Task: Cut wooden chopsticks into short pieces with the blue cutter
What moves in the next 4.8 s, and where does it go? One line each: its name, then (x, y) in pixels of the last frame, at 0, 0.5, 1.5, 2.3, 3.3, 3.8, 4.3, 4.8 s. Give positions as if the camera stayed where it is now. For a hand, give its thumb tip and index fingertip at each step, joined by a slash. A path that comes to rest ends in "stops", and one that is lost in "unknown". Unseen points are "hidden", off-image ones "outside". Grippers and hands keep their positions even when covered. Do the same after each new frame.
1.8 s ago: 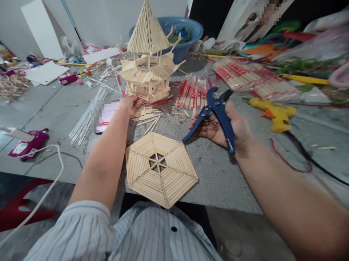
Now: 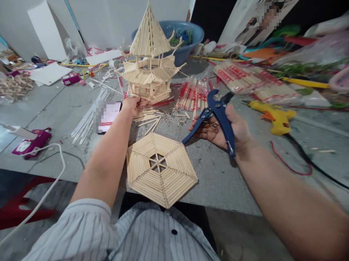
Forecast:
blue cutter: (218, 115) (218, 115) (218, 114) (218, 114) (248, 101) (211, 105) (208, 109) (207, 109)
wooden chopstick piece: hidden hidden (140, 98) (139, 99) (136, 86) (198, 102) (195, 106) (195, 105)
right hand: (227, 102)/(198, 118) (230, 103)/(198, 118) (229, 103)/(199, 119) (227, 103)/(197, 119) (221, 109)/(223, 108) (205, 122)/(211, 104) (203, 124)/(206, 106) (202, 125)/(203, 111)

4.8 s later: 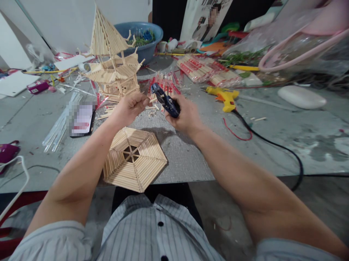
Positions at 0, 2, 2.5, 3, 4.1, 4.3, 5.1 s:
blue cutter: (166, 101) (163, 100) (162, 102) (159, 102) (158, 105) (158, 106) (158, 109)
wooden chopstick piece: (151, 98) (147, 99) (149, 102) (148, 104) (143, 91) (142, 89) (144, 94)
right hand: (166, 115)/(164, 103) (167, 113)/(169, 108) stops

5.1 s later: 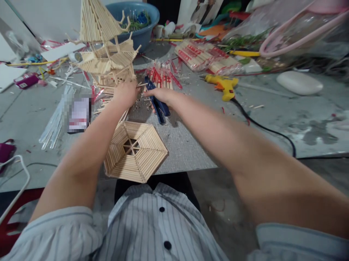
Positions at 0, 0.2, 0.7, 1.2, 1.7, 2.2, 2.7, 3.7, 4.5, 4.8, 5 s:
blue cutter: (156, 100) (156, 101) (161, 110) (161, 110) (165, 107) (174, 99) stops
wooden chopstick piece: (141, 86) (138, 88) (144, 100) (143, 100) (137, 97) (105, 97) (107, 95) (111, 92) stops
left hand: (139, 89)/(139, 89) (133, 93)/(134, 95) (140, 104)/(138, 105) (138, 106)/(137, 105) (134, 104)/(133, 104) (108, 96)/(110, 95) unknown
right hand: (143, 96)/(149, 100) (145, 101)/(150, 105) (152, 114)/(157, 115) (148, 108)/(157, 112) (158, 106)/(159, 112) (172, 98)/(158, 106) stops

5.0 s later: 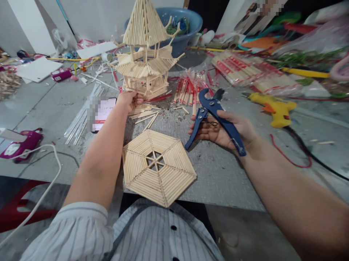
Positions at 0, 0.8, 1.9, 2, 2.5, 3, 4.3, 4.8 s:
blue cutter: (214, 115) (261, 99) (260, 87) (224, 93) (200, 114) (191, 113) stops
right hand: (214, 112)/(196, 119) (253, 98)/(241, 99) (227, 100)/(225, 94) (208, 109)/(220, 94) (190, 122)/(206, 106) (203, 106)/(207, 98) (243, 114)/(270, 107) (247, 114)/(274, 104)

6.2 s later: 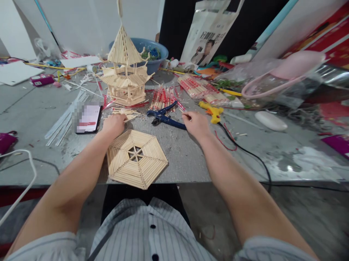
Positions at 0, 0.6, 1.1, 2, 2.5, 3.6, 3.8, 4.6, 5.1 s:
short wooden chopstick piece: (188, 117) (182, 111) (176, 87) (157, 83) hidden (142, 110) (144, 112) (140, 117) (139, 113)
short wooden chopstick piece: hidden hidden hidden hidden hidden (149, 123) (149, 124) (145, 132) (137, 117)
left hand: (122, 122)/(126, 121) (125, 121)/(126, 121) (127, 121)/(126, 124) (130, 123)/(128, 126) (129, 121)/(127, 124) (151, 120)/(145, 124) (153, 123)/(145, 126) (147, 118)/(139, 123) (150, 119)/(142, 124)
right hand: (185, 117)/(182, 115) (185, 115)/(185, 115) (181, 91)/(180, 92) (161, 86)/(162, 84) unknown

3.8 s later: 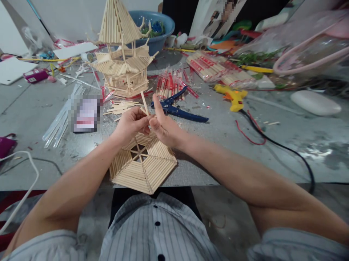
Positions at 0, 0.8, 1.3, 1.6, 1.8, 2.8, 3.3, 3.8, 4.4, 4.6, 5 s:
short wooden chopstick piece: (145, 104) (140, 110) (138, 106) (137, 105) (137, 104) (141, 110) (137, 108) (139, 109) (143, 113) (151, 122) (154, 124)
short wooden chopstick piece: (152, 118) (147, 127) (137, 110) (136, 108) (135, 105) (139, 112) (135, 108) (138, 110) (141, 114) (149, 123) (152, 125)
left hand: (157, 117)/(147, 120) (149, 111)/(140, 118) (152, 113)/(143, 119) (152, 114)/(143, 119) (152, 111)/(147, 116) (147, 115)/(145, 118) (144, 111)/(142, 114) (149, 113)/(145, 116) (154, 118)/(147, 122) (160, 129)/(154, 134) (158, 130)/(156, 135)
right hand: (142, 121)/(149, 97) (143, 142)/(137, 118) (144, 133)/(144, 113) (147, 127)/(148, 130) (147, 125)/(149, 129) (144, 130)/(153, 127) (147, 130)/(149, 126) (146, 129)/(155, 127) (151, 127)/(147, 124) (147, 121)/(147, 119) (147, 119)/(151, 122)

